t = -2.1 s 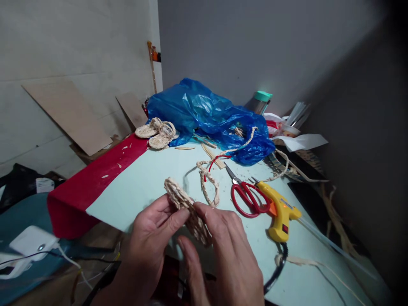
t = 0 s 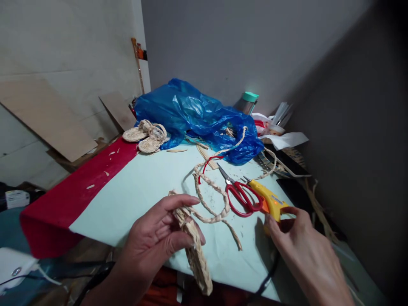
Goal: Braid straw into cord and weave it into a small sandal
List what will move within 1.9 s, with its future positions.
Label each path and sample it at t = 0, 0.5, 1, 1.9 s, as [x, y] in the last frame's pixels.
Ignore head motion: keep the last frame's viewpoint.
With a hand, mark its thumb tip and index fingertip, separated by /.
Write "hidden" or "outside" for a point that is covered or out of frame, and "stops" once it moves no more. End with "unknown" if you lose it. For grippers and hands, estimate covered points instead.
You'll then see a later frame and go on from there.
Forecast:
woven straw sandal sole: [194, 251] [185, 242] [199, 252] [197, 259]
yellow hot glue gun: [271, 201] [298, 200] [291, 197] [270, 189]
braided straw cord: [207, 185] [202, 183] [211, 188] [214, 191]
left hand: [195, 226]/[194, 203] [189, 223]/[184, 200] [201, 230]/[197, 205] [203, 247]/[194, 208]
right hand: [266, 212]/[279, 214] [304, 214]/[304, 210] unknown

